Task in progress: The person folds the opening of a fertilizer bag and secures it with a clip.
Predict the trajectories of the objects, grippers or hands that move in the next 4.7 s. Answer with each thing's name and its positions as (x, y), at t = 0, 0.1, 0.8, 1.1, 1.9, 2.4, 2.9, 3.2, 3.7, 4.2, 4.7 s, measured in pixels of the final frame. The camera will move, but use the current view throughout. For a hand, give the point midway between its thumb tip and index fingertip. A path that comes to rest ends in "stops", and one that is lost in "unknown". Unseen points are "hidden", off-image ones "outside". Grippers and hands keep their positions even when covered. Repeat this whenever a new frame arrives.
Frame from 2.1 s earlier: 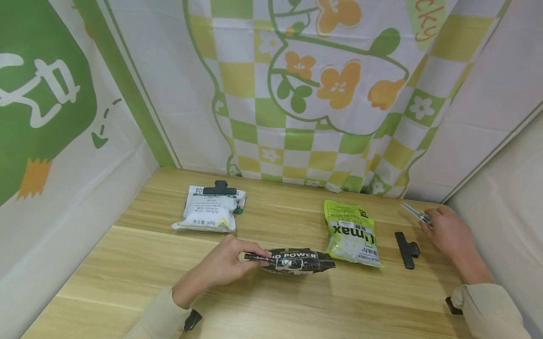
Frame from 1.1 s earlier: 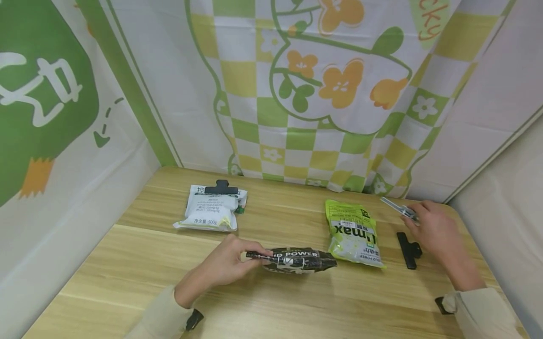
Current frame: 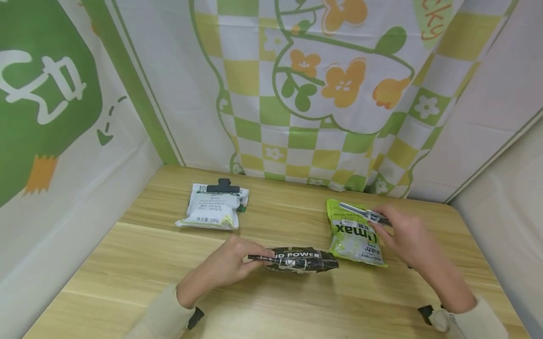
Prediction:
black and white fertilizer bag: (298, 260) (298, 260) (298, 260) (297, 260) (294, 262) (292, 261) (287, 260) stops
pale blue crown-shaped clip: (367, 216) (364, 217) (346, 230) (338, 238) (314, 257) (304, 258) (292, 257) (287, 257) stops
right hand: (359, 216) (355, 218) (338, 233) (329, 239) (308, 263) (296, 271) (287, 268) (282, 264) stops

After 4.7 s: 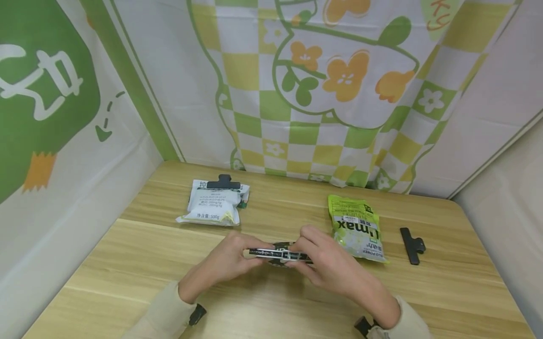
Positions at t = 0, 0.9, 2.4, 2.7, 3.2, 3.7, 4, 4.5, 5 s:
black and white fertilizer bag: (286, 256) (296, 256) (294, 253) (293, 252) (290, 253) (291, 240) (292, 230) (289, 216) (288, 212)
pale blue crown-shaped clip: (287, 254) (294, 255) (292, 251) (290, 249) (294, 235) (297, 214) (298, 201) (292, 188) (290, 189)
left hand: (265, 255) (266, 254) (265, 247) (264, 245) (267, 233) (266, 214) (266, 206) (260, 192) (266, 198)
right hand: (281, 257) (309, 253) (296, 258) (295, 259) (295, 258) (298, 248) (299, 240) (295, 221) (291, 224)

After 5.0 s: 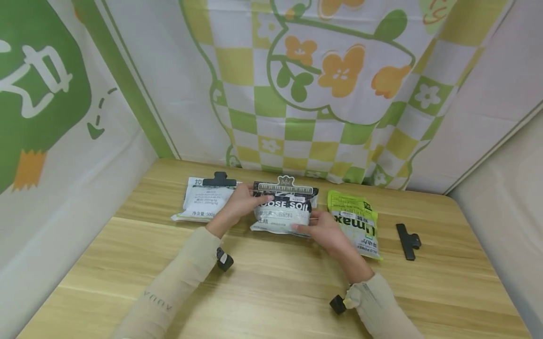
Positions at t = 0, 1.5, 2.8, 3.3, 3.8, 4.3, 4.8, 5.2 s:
left hand: (262, 196) (261, 194) (273, 181) (298, 184) (316, 190) (327, 206) stops
right hand: (287, 221) (292, 223) (313, 215) (339, 216) (363, 220) (368, 229) (364, 231) (363, 231)

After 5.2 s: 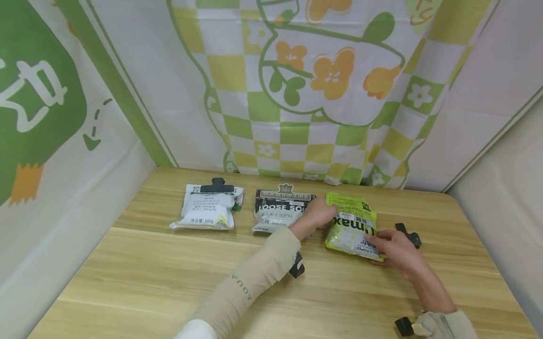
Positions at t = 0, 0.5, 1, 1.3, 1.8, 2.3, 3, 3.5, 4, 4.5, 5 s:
lime green fertilizer bag: (352, 225) (352, 226) (351, 226) (353, 225) (356, 222) (353, 221) (339, 221) (320, 227) (299, 238) (296, 244) (297, 248)
left hand: (326, 209) (325, 211) (326, 213) (328, 215) (330, 206) (323, 202) (308, 204) (287, 215) (268, 230) (264, 237) (266, 241)
right hand: (361, 232) (359, 233) (360, 233) (358, 235) (357, 236) (353, 236) (338, 234) (321, 239) (304, 250) (300, 256) (300, 261)

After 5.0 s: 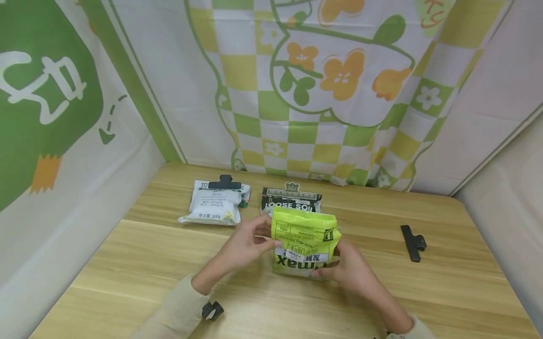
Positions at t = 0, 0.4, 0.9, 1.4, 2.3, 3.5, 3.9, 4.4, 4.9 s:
left hand: (273, 237) (274, 239) (282, 243) (291, 246) (286, 246) (282, 242) (278, 241) (270, 236) (268, 233)
right hand: (305, 258) (305, 257) (302, 250) (303, 246) (309, 244) (318, 245) (322, 244) (321, 242) (323, 239)

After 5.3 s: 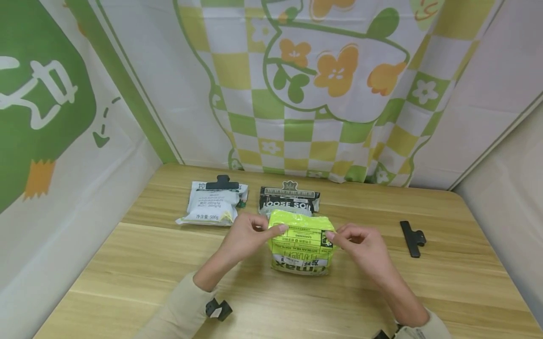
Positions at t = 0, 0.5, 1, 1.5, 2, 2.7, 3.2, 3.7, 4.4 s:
lime green fertilizer bag: (301, 244) (301, 245) (301, 248) (301, 249) (302, 254) (301, 253) (306, 246) (306, 255) (307, 257)
left hand: (267, 234) (266, 235) (266, 235) (276, 221) (285, 237) (282, 241) (285, 237) (285, 253) (285, 257)
right hand: (320, 238) (321, 240) (320, 239) (312, 236) (309, 249) (311, 240) (318, 238) (319, 249) (321, 256)

